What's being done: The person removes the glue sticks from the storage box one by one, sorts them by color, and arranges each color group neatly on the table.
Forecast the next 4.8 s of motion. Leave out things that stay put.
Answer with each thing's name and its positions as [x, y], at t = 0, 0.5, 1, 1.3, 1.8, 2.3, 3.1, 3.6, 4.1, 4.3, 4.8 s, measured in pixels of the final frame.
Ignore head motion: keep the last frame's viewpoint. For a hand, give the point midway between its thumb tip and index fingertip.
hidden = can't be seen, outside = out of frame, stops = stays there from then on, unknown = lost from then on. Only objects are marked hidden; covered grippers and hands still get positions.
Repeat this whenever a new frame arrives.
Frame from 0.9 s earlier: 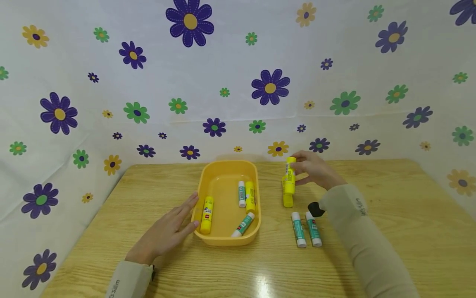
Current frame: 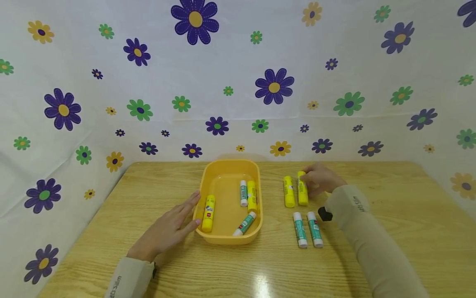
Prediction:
right hand: [301, 175] [299, 179] [297, 179] [300, 175] [300, 160] [280, 153] [246, 159] [233, 166] [222, 173] [219, 177] [217, 186]

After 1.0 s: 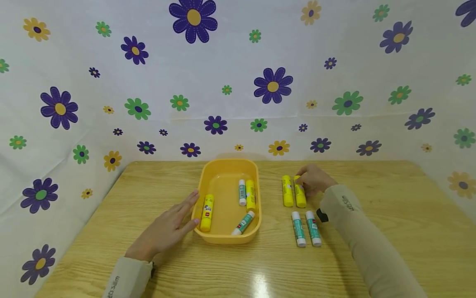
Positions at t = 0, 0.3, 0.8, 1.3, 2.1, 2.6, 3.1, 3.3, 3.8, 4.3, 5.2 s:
right hand: [296, 178] [298, 174] [299, 160] [278, 152] [245, 158] [231, 165] [221, 172] [218, 177] [215, 186] [213, 194] [208, 196]

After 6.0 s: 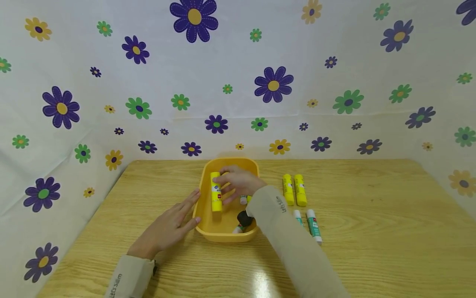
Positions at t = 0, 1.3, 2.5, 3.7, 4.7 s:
yellow glue stick: [216, 192] [240, 172] [273, 165] [304, 170] [312, 185]
right hand: [217, 176] [239, 158] [273, 149] [304, 156] [312, 172]

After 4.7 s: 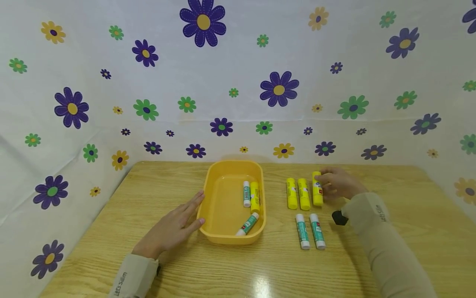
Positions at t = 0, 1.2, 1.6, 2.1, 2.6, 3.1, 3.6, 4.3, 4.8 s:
green and white glue stick: [246, 194] [246, 194] [246, 194] [246, 194] [246, 194] [246, 194] [246, 194] [243, 194] [233, 192]
right hand: [316, 176] [316, 181] [319, 166] [300, 152] [273, 155] [253, 159] [239, 164] [235, 172] [233, 175]

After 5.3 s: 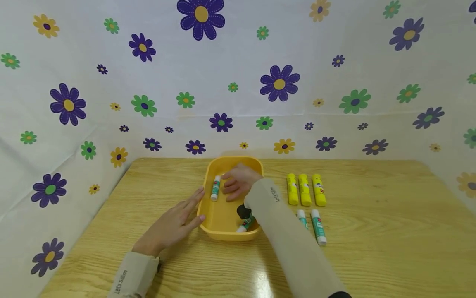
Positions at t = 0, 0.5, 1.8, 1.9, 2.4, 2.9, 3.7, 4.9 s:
green and white glue stick: [216, 188] [215, 189] [225, 169] [227, 168] [240, 163] [252, 162] [269, 166] [296, 180]
right hand: [225, 177] [217, 180] [226, 163] [228, 161] [241, 157] [253, 155] [269, 159] [293, 172]

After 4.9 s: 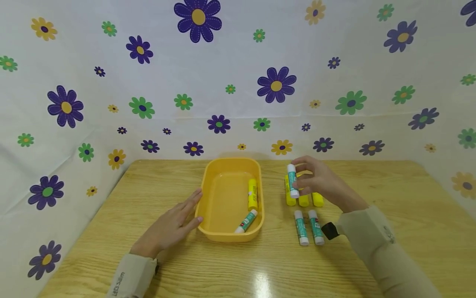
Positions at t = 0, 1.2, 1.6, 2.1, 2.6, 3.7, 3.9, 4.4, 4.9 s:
green and white glue stick: [293, 180] [324, 207] [329, 217] [330, 226] [331, 226] [335, 220] stops
right hand: [290, 173] [319, 197] [324, 207] [325, 216] [326, 213] [315, 186] [307, 183] [283, 178] [252, 184]

